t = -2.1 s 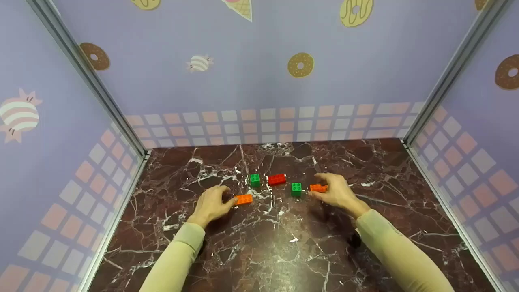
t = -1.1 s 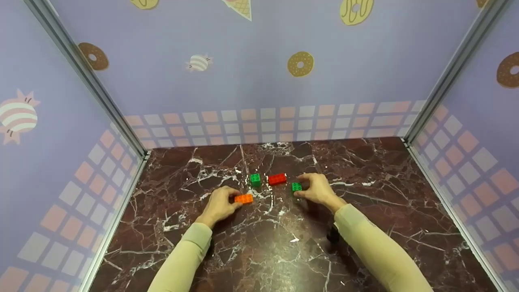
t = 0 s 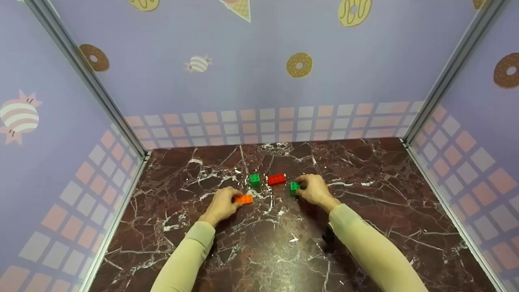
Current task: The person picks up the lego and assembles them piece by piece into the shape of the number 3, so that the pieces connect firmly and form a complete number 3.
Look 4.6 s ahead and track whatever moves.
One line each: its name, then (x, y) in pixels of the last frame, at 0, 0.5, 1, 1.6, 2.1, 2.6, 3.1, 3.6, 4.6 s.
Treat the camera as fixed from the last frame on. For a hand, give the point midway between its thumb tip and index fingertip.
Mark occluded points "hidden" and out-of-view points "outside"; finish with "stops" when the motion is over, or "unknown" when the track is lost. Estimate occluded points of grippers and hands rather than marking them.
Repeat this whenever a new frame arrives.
flat orange lego brick: (244, 199) (246, 200) (249, 201) (253, 202) (256, 204) stops
green square lego brick: (295, 188) (289, 189) (282, 189) (271, 193) (266, 196) (263, 198) stops
left hand: (240, 197) (242, 198) (245, 197) (248, 199) (253, 201) stops
right hand: (292, 183) (287, 185) (281, 185) (269, 190) (264, 194) (261, 194) stops

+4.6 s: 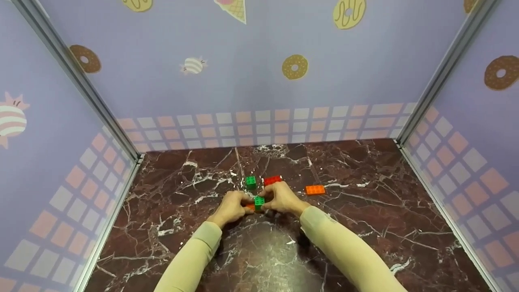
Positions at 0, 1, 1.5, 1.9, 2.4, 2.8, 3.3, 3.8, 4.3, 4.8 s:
right hand: (258, 200) (257, 200) (260, 197) (265, 191) (276, 181) (277, 177) (275, 177) stops

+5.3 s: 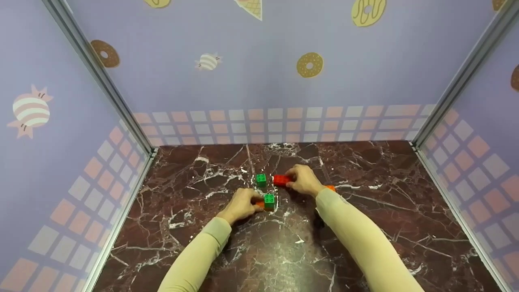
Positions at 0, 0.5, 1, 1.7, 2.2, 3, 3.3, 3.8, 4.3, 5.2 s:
red lego brick: (282, 180) (279, 179) (275, 177) (267, 184) (263, 189) (265, 195) stops
left hand: (261, 201) (261, 199) (259, 193) (256, 181) (260, 186) (261, 192) stops
right hand: (283, 177) (281, 176) (276, 175) (269, 181) (266, 187) (268, 193) stops

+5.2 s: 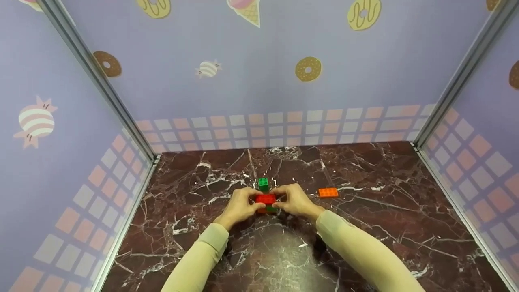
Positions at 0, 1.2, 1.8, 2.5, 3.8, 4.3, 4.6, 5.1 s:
left hand: (261, 196) (255, 179) (258, 178) (259, 179) (260, 173) (261, 171) (262, 172) (265, 176)
right hand: (268, 197) (267, 196) (267, 196) (267, 196) (268, 196) (268, 195) (268, 196) (269, 185)

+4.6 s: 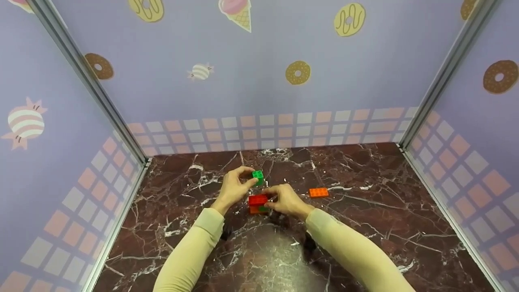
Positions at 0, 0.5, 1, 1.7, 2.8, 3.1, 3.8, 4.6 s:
green square lego brick: (258, 177) (261, 181) (263, 185) (263, 190) stops
left hand: (254, 172) (257, 177) (259, 181) (259, 187) stops
right hand: (260, 196) (261, 185) (263, 181) (263, 187) (262, 191) (262, 191) (262, 190) (275, 183)

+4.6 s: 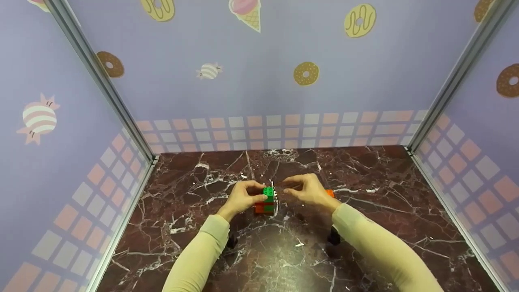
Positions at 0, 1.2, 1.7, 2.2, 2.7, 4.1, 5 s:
flat orange lego brick: (329, 193) (329, 193) (324, 194) (323, 194) (323, 193) (314, 189) (307, 183)
right hand: (281, 184) (313, 188) (320, 190) (319, 191) (320, 190) (312, 186) (303, 181)

